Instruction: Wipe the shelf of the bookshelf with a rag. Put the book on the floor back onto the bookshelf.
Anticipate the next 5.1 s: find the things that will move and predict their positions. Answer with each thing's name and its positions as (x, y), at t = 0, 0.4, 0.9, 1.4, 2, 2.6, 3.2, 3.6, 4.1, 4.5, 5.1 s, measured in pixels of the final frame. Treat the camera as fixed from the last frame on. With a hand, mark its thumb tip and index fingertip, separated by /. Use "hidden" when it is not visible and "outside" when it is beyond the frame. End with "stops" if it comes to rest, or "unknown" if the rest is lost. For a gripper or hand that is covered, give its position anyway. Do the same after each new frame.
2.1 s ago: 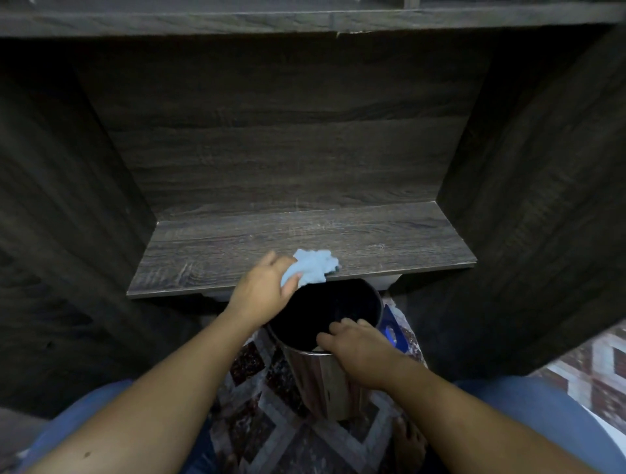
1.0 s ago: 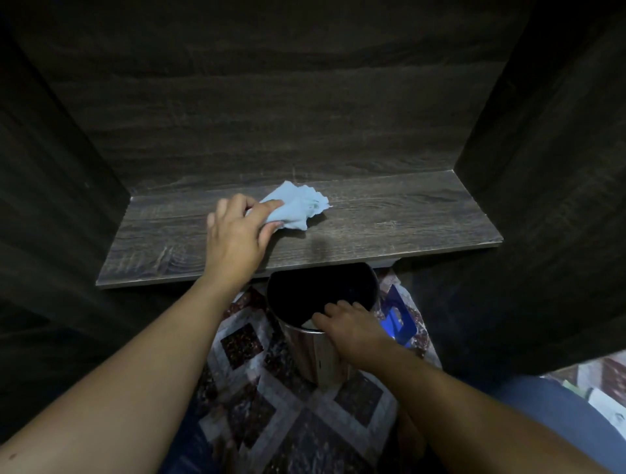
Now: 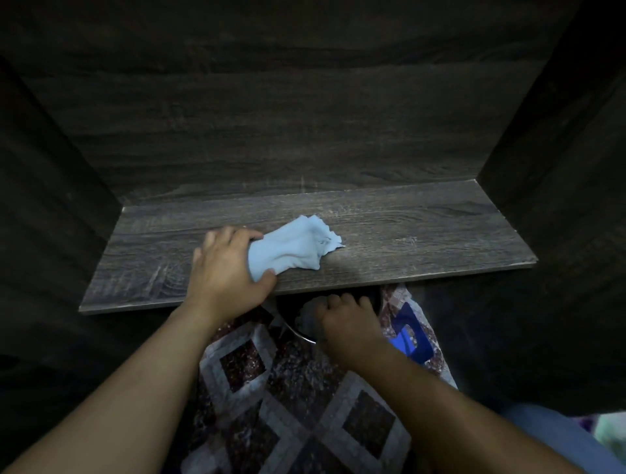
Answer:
light blue rag: (292, 245) (299, 239) (304, 257) (353, 285) outside outside outside stops
steel waste bin: (315, 318) (332, 320) stops
left hand: (273, 271)/(259, 235) (284, 258)/(279, 231) (293, 266)/(292, 244) (337, 311)/(320, 295) unknown
right hand: (325, 326)/(320, 300) (325, 254)/(319, 217) (327, 267)/(307, 245) (390, 291)/(379, 265) unknown

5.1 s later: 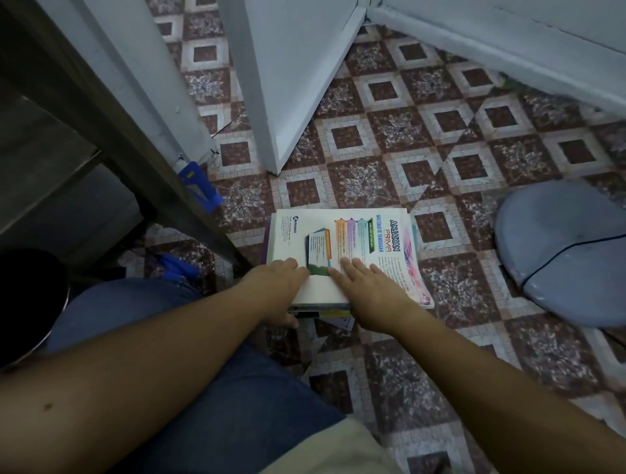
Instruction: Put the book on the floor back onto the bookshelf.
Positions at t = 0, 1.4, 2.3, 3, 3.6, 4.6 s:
books with white and pink top cover: (347, 257) outside outside outside outside outside
blue-white Fokus book bunched with teal book: hidden hidden hidden hidden (253, 279) (340, 262)
left hand: (300, 321)/(305, 275) outside outside outside (4, 306)/outside (292, 290)/(302, 257)
right hand: (353, 302)/(330, 259) outside outside outside (60, 282)/(61, 255) (360, 298)/(333, 256)

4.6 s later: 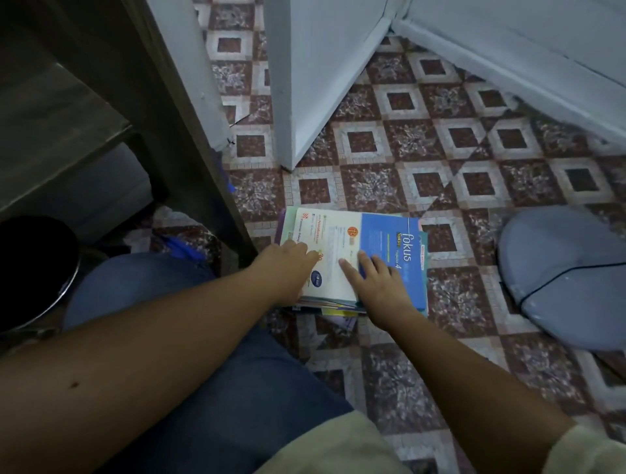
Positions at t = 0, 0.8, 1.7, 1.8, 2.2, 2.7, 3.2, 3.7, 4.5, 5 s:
blue-white Fokus book bunched with teal book: (357, 259) (324, 252) outside outside outside outside outside stops
books with green and pink covers: hidden (343, 272) (343, 272) (343, 272) (343, 272) (343, 272) (343, 272) (343, 272) (343, 272) (345, 256)
left hand: (306, 282)/(317, 252) (295, 240)/(283, 216) outside outside outside outside outside (192, 230)/(189, 198) (308, 262)/(313, 234) (298, 271)/(306, 245)
right hand: (369, 297)/(346, 254) (356, 234)/(332, 222) outside outside outside outside outside (265, 230)/(263, 223) (353, 309)/(339, 250) (362, 305)/(340, 255)

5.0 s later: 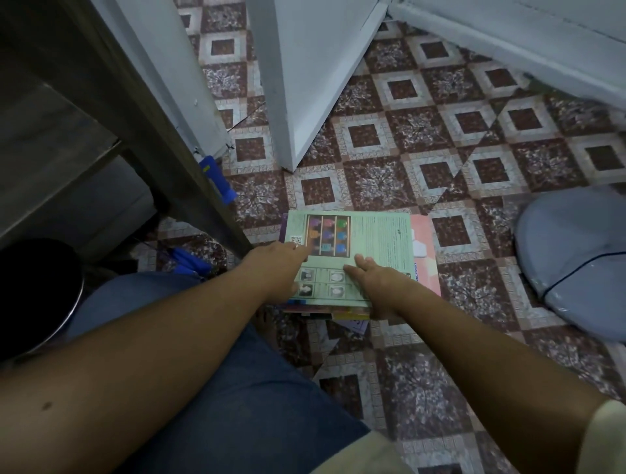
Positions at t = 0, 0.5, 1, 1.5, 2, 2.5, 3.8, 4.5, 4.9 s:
books with green and pink covers: (352, 257) (363, 261) (361, 260) (364, 250) (344, 230) (192, 192) outside outside outside
left hand: (302, 280)/(309, 251) (304, 278)/(311, 255) (301, 279)/(309, 257) (302, 298)/(308, 261) (296, 248)/(295, 226) (35, 252)/(38, 221) outside outside outside
right hand: (371, 310)/(345, 258) (372, 312)/(373, 261) (378, 298)/(361, 256) (372, 292)/(359, 256) (344, 243)/(343, 232) (116, 218)/(105, 183) outside outside (47, 268)/(33, 232)

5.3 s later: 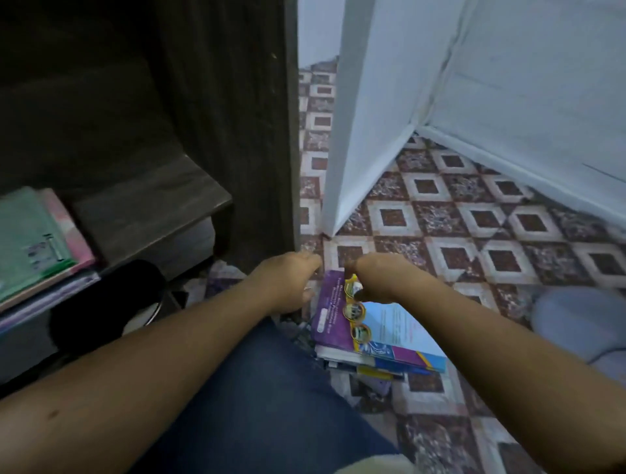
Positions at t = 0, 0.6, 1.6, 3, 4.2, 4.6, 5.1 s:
books with purple and light blue cover: (377, 327) (377, 327) (389, 292) outside (9, 251) outside outside
left hand: (317, 287)/(316, 268) (352, 304)/(354, 282) (346, 309)/(353, 286) outside outside outside (200, 251)/(191, 229)
right hand: (355, 293)/(345, 272) (388, 361)/(376, 310) (402, 301)/(396, 297) outside (1, 320)/outside (46, 282)/(11, 251) (247, 252)/(247, 239)

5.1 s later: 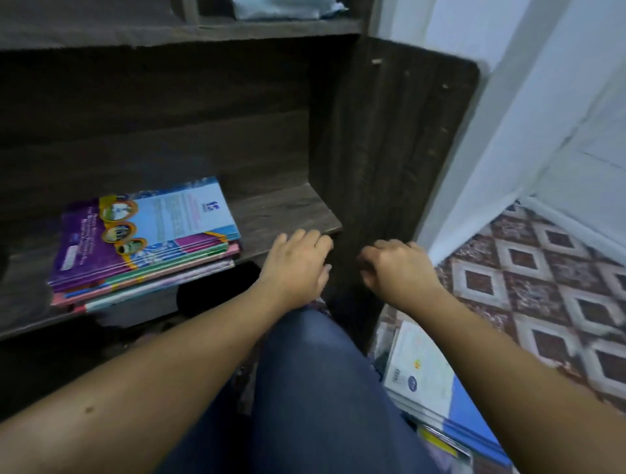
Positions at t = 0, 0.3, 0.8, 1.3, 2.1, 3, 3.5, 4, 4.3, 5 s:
pair of blue-white Fokus Kimia books: (445, 386) (445, 386) (445, 386) (453, 380) (460, 363) (454, 380) (456, 375) (455, 345) (407, 298) (166, 126)
left hand: (332, 264)/(328, 245) (410, 312)/(410, 298) (468, 361)/(471, 340) (434, 362)/(439, 343) (428, 375)/(428, 353) (414, 382)/(421, 367) (416, 383)/(424, 365) (433, 338)/(435, 320) (392, 301)/(384, 278) (113, 146)/(93, 109)
right hand: (365, 275)/(367, 264) (448, 314)/(443, 303) (474, 413)/(472, 382) (448, 423)/(455, 366) (467, 393)/(456, 380) (452, 422)/(449, 373) (457, 412)/(452, 383) (469, 340)/(471, 331) (419, 298)/(417, 276) (188, 134)/(170, 109)

